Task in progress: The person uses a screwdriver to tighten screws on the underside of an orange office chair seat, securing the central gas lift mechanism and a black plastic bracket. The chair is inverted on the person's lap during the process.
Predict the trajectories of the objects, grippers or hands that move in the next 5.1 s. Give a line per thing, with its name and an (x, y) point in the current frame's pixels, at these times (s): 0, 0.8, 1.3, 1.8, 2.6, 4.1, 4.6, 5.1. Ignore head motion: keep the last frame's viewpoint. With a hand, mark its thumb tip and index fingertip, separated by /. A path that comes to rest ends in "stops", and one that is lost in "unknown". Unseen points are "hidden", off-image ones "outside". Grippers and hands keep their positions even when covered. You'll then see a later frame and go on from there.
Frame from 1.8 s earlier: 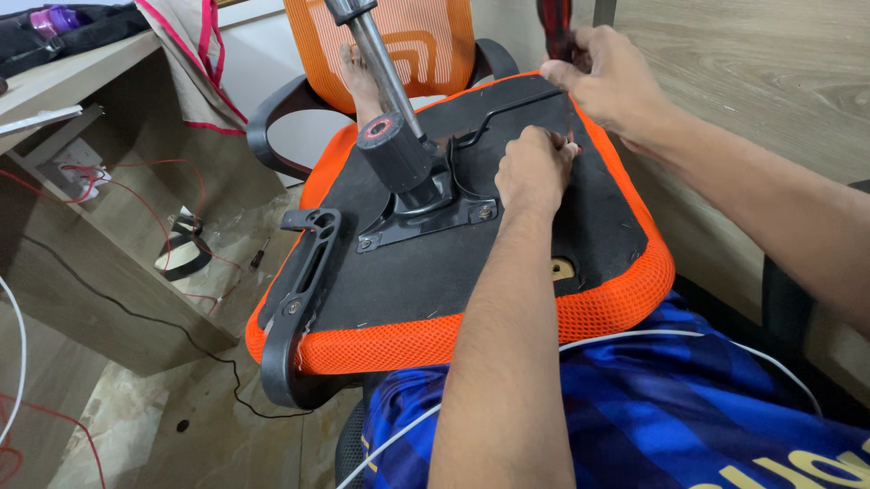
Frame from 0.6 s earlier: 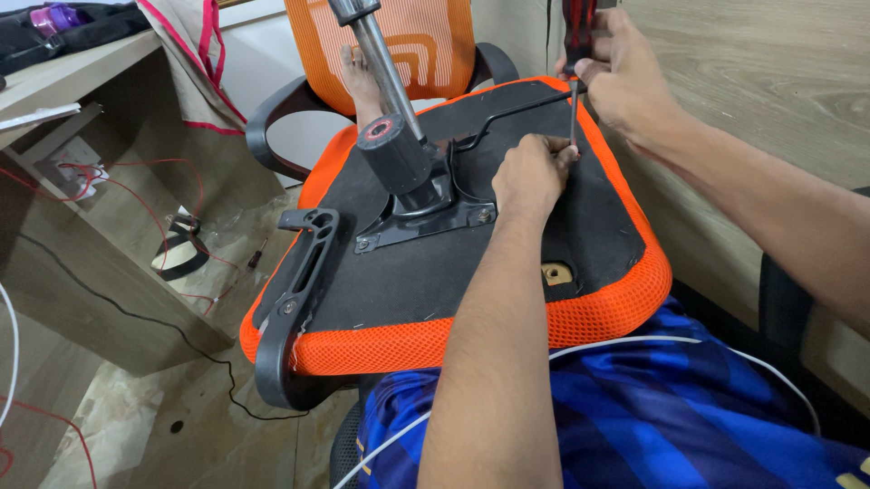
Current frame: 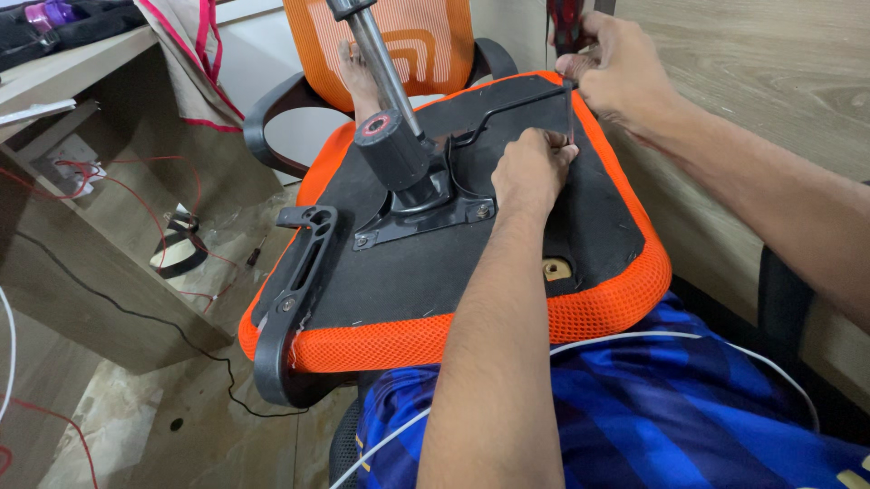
red and black screwdriver: (567, 60) (560, 57) (568, 57) (558, 58) (541, 55) (535, 66) stops
left hand: (573, 149)/(564, 142) (574, 145)/(565, 141) (572, 145)/(563, 142) (573, 146)/(562, 146) (543, 114)/(537, 127) (541, 126)/(541, 136) stops
right hand: (564, 65)/(564, 48) (558, 65)/(560, 48) (563, 59)/(567, 59) (544, 66)/(556, 42) (563, 109)/(551, 106) (565, 150)/(574, 150) (568, 154)/(559, 146) (568, 154)/(573, 150)

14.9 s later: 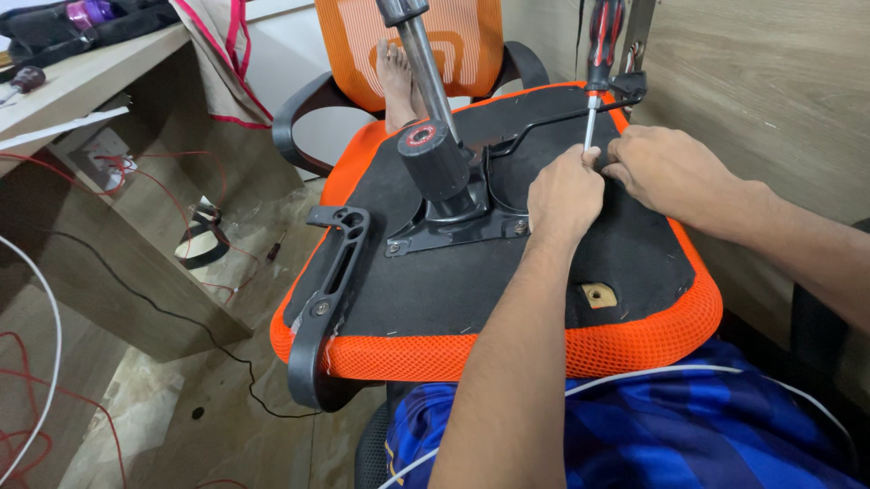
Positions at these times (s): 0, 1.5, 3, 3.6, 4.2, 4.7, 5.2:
red and black screwdriver: (595, 91) (594, 84) (590, 86) (629, 100) (639, 90) (612, 139) (614, 138)
left hand: (592, 149)/(591, 164) (594, 147)/(592, 158) (596, 146)/(597, 165) (613, 165)/(605, 162) (331, 202)/(304, 208) (378, 235)/(334, 239) (364, 242)/(350, 252)
right hand: (612, 175)/(620, 166) (616, 172)/(612, 161) (626, 179)/(620, 167) (603, 125)/(590, 130) (620, 116)/(612, 124) (611, 160)/(617, 156) (613, 153)/(621, 158)

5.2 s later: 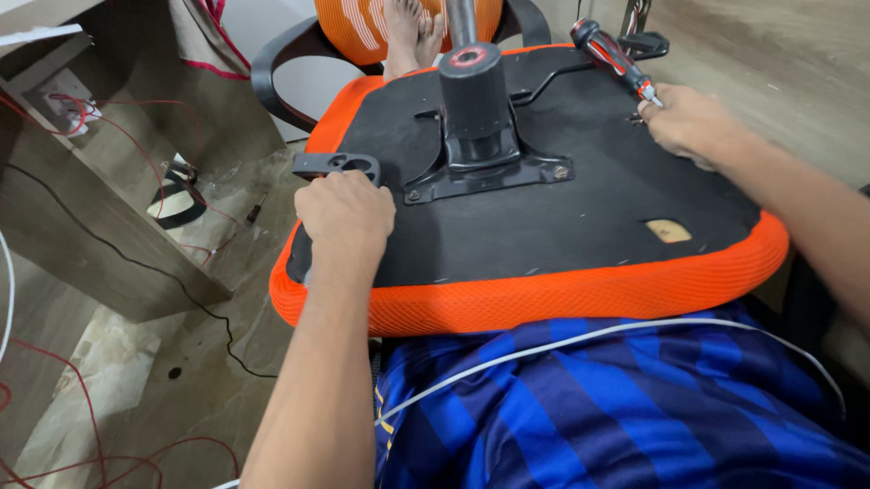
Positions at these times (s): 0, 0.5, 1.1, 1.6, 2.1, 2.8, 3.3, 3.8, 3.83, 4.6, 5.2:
red and black screwdriver: (646, 90) (643, 100) (640, 101) (720, 12) (682, 18) (670, 20) (669, 21) (672, 21) (671, 20) (676, 20) (665, 23)
left hand: (373, 191)/(356, 202) (376, 189)/(344, 199) (383, 202)/(349, 207) (628, 93)/(646, 78) (644, 91)/(623, 100) (632, 96)/(629, 109) (647, 103)/(632, 107) (652, 107)/(631, 103) (653, 106)/(630, 104) (655, 101)/(647, 95) (657, 108)/(636, 111)
right hand: (643, 106)/(649, 113) (641, 119)/(652, 125) (647, 124)/(653, 133) (693, 43)/(685, 52) (660, 43)/(656, 56) (652, 39)/(647, 58) (650, 50)/(642, 53) (659, 50)/(650, 42) (660, 50)/(650, 40) (653, 61)/(655, 47) (639, 43)/(641, 44)

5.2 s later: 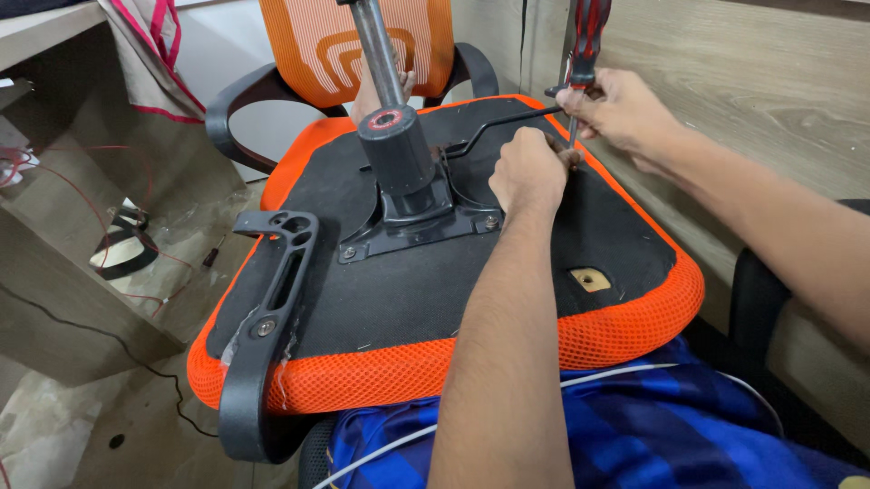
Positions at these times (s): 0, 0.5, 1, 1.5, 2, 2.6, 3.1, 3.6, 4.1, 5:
red and black screwdriver: (580, 83) (582, 83) (586, 84) (577, 83) (577, 77) (560, 82) (570, 85) (577, 81) (578, 86) (574, 78)
left hand: (581, 157)/(564, 160) (576, 150)/(567, 150) (581, 148)/(569, 144) (579, 154)/(567, 154) (573, 149)/(565, 144) (574, 150)/(561, 146) (575, 144)/(564, 141) (577, 147)/(568, 142) (577, 152)/(567, 151) (572, 154)/(561, 150)
right hand: (560, 100)/(563, 100) (584, 101)/(580, 68) (576, 95)/(575, 65) (570, 97)/(575, 69) (562, 91)/(569, 76) (558, 83)/(547, 73) (578, 74)/(565, 46) (580, 68)/(571, 44) (579, 88)/(577, 53) (563, 89)/(560, 59)

